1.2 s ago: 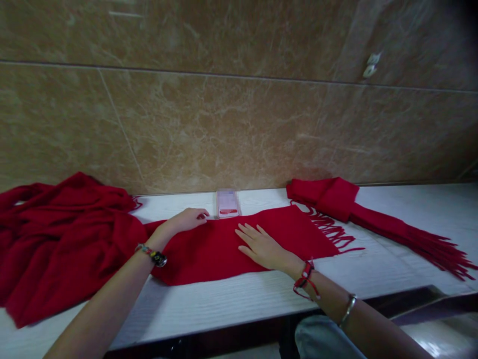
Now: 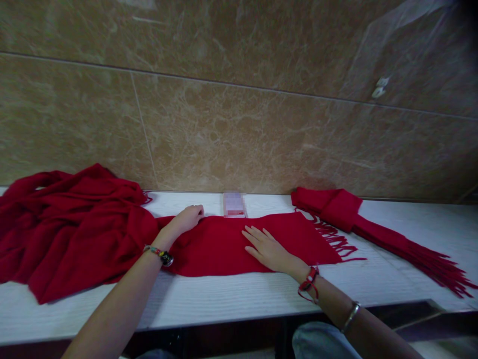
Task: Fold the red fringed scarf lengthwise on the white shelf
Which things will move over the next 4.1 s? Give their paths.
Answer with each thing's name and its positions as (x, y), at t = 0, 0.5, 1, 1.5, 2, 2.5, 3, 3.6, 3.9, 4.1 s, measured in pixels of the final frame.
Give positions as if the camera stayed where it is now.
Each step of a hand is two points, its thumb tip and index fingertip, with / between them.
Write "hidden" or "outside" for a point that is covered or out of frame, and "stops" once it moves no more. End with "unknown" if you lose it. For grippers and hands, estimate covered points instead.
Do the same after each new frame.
left hand: (201, 216)/(203, 219) (205, 218)/(207, 219) (218, 221)/(218, 220) (218, 221)/(222, 219) (212, 217)/(216, 217) (198, 217)/(198, 216) (226, 237)/(229, 224) (225, 249)/(229, 238) (223, 255)/(219, 232) (219, 233)/(219, 225)

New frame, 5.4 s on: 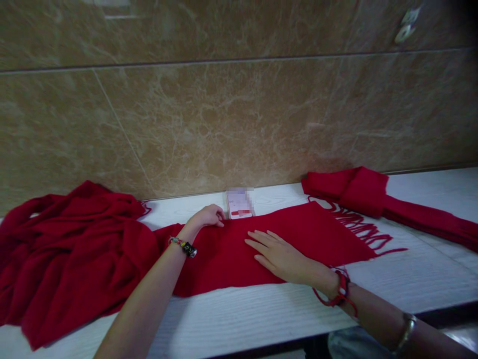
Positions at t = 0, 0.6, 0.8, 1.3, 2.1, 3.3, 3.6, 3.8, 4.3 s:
left hand: (221, 227)/(224, 222) (223, 222)/(227, 220) (222, 220)/(228, 218) (229, 237)/(227, 223) (227, 237)/(225, 222) (180, 226)/(181, 230) (169, 228)/(170, 227) (165, 230)/(166, 230) (179, 267)/(187, 256)
right hand: (255, 256)/(244, 243) (255, 256)/(244, 242) (255, 256)/(245, 242) (261, 221)/(255, 214) (259, 217)/(259, 217) (258, 266)/(250, 244) stops

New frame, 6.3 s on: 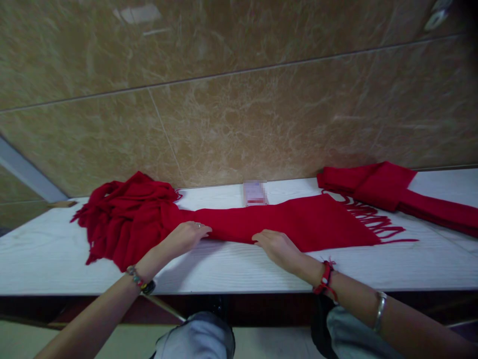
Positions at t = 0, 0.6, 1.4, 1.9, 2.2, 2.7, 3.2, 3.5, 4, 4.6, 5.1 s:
left hand: (203, 234)/(209, 235) (199, 241)/(205, 239) (162, 238)/(176, 227) (197, 241)/(202, 238) (195, 241)/(198, 242) (197, 242)/(197, 242) (202, 246)/(204, 245) (200, 251)/(206, 251) (200, 262)/(212, 256) (207, 248)/(210, 249) (208, 256)/(218, 254)
right hand: (256, 243)/(252, 243) (231, 246)/(230, 247) (232, 249)/(232, 253) (233, 245)/(229, 246) (234, 245)/(231, 246) (223, 246)/(223, 248) (225, 245)/(225, 248) (228, 255)/(227, 257) (228, 257)/(225, 257) (230, 248)/(227, 250) (227, 257)/(225, 258)

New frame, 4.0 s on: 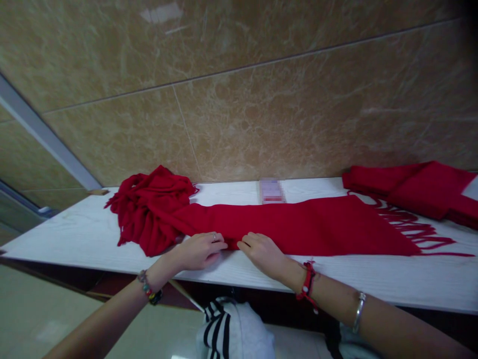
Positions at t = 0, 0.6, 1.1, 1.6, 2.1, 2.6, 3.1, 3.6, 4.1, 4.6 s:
left hand: (217, 252)/(228, 249) (223, 240)/(226, 242) (224, 248)/(233, 247) (222, 238)/(234, 239) (221, 233)/(234, 235) (218, 230)/(230, 227) (222, 224)/(230, 217) (229, 216)/(229, 208) (230, 214)/(228, 205) (237, 221)/(238, 210)

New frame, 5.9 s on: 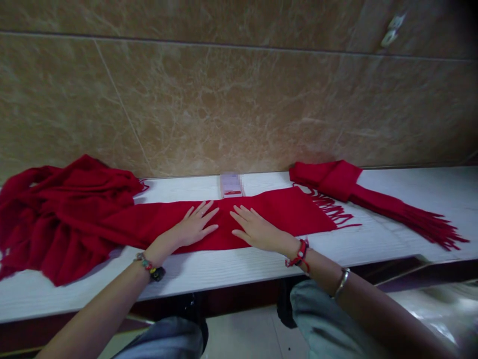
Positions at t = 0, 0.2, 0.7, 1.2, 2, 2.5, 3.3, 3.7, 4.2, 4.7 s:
left hand: (214, 227)/(217, 210) (222, 233)/(224, 216) (224, 242)/(240, 237) (229, 236)/(234, 237) (227, 242)/(237, 243) (238, 258)/(241, 249) (237, 259)/(238, 250) (236, 250)/(241, 248) (235, 249)/(241, 248) (226, 229)/(234, 223)
right hand: (235, 233)/(232, 214) (242, 245)/(235, 227) (259, 246)/(252, 241) (253, 235)/(253, 238) (254, 244)/(252, 246) (254, 235)/(242, 238) (246, 213)/(231, 213) (238, 215)/(231, 209) (237, 225)/(227, 217) (249, 229)/(241, 215)

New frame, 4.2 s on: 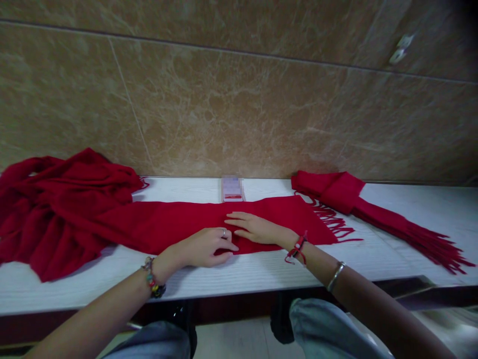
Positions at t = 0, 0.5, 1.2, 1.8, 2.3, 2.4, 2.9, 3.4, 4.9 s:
left hand: (232, 255)/(239, 254) (224, 233)/(233, 228) (235, 240)/(239, 219) (239, 239)/(250, 222) (236, 245)/(247, 224) (235, 247)/(248, 224) (226, 209)/(228, 198) (211, 204)/(210, 203) (221, 204)/(222, 204)
right hand: (236, 230)/(226, 221) (248, 235)/(240, 219) (255, 255)/(243, 238) (258, 251)/(253, 250) (258, 250)/(253, 251) (258, 252)/(254, 255) (264, 211)/(259, 200) (262, 203)/(260, 199) (242, 244)/(238, 243)

